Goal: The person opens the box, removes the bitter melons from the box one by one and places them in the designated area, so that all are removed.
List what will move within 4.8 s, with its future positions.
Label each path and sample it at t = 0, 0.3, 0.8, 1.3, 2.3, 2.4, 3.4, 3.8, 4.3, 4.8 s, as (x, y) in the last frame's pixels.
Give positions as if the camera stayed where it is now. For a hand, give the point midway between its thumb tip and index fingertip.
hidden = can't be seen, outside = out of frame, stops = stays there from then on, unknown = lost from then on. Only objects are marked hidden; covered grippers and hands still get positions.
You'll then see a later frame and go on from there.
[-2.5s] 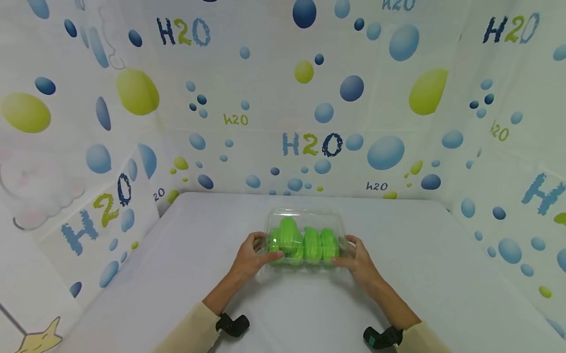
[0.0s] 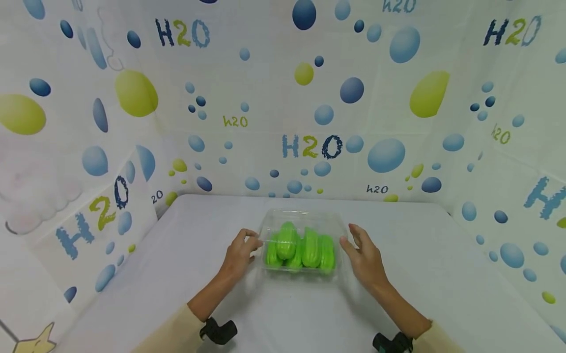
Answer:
clear plastic clamshell box: (301, 244) (301, 243) (302, 240) (302, 239) (302, 251) (302, 251) (301, 260) stops
right hand: (339, 230) (339, 219) (340, 202) (341, 194) (330, 216) (330, 217) (328, 231) (335, 226) (328, 227) (308, 240)

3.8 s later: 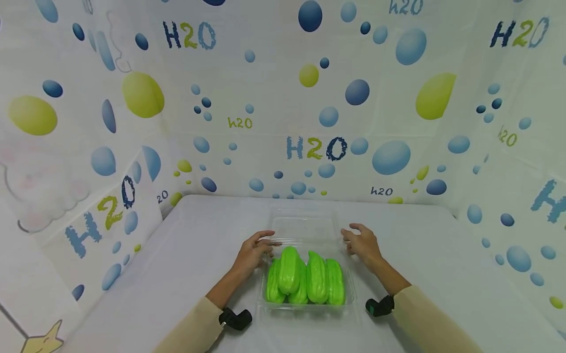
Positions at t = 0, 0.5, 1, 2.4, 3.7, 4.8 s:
green bitter melon: (317, 277) (317, 277) (317, 277) (315, 275) (338, 251) (360, 253)
right hand: (339, 227) (333, 228) (313, 241) (305, 259) (327, 231) (352, 233)

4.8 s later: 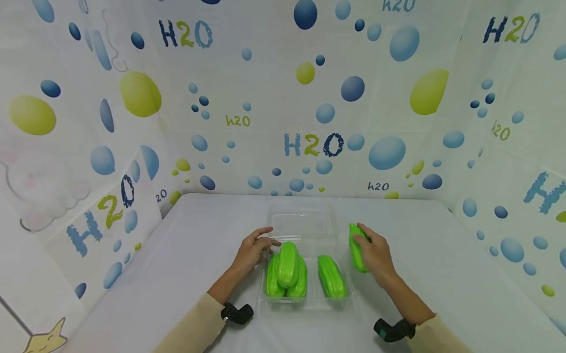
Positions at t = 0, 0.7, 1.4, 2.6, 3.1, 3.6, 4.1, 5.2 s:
green bitter melon: (358, 248) (363, 258) (361, 259) (354, 261) stops
right hand: (349, 228) (351, 240) (350, 242) (348, 242) (348, 241) (348, 241) (345, 234) (317, 241)

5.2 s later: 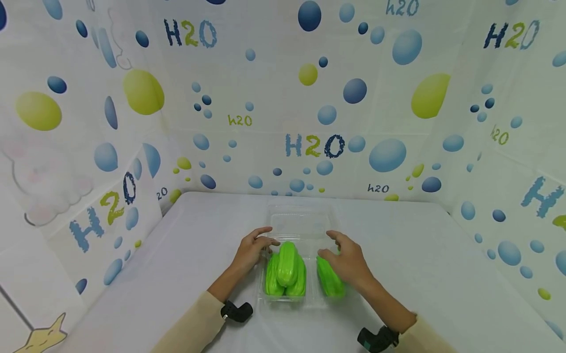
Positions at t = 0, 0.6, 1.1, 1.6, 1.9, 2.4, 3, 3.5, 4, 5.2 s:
green bitter melon: (330, 277) (330, 277) (330, 277) (328, 276) (328, 276) (327, 275) (326, 275) (325, 274) (322, 266) (338, 248)
right hand: (317, 241) (311, 247) (309, 252) (310, 260) (313, 265) (309, 270) (309, 267) (307, 271) (306, 258) (322, 238)

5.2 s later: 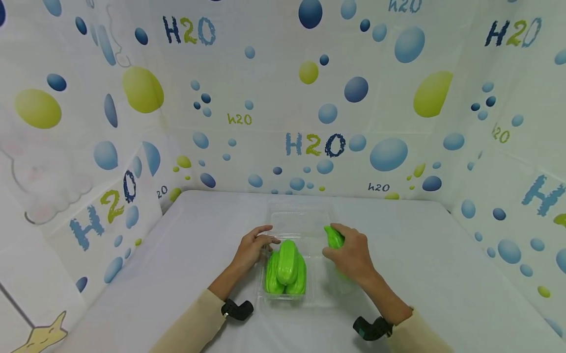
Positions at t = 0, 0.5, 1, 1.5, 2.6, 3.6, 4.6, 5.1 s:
green bitter melon: (338, 247) (352, 242) (365, 243) (369, 249) (375, 262) stops
right hand: (322, 236) (338, 230) (350, 228) (353, 231) (358, 237) (362, 230) (323, 229) (304, 231)

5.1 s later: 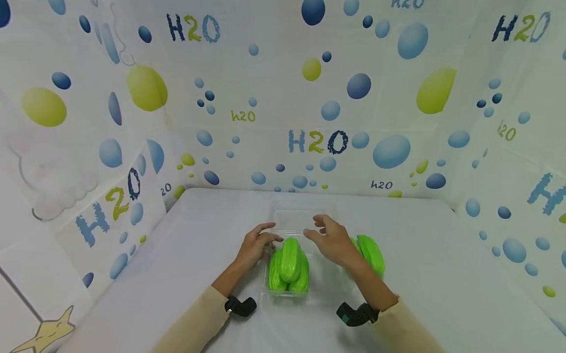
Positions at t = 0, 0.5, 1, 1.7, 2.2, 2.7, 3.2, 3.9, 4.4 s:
green bitter melon: (290, 260) (290, 260) (289, 259) (289, 260) (288, 260) (289, 253) (292, 247) (298, 246) (307, 242)
right hand: (302, 224) (282, 237) (275, 245) (275, 247) (271, 251) (277, 241) (278, 234) (284, 231) (292, 228)

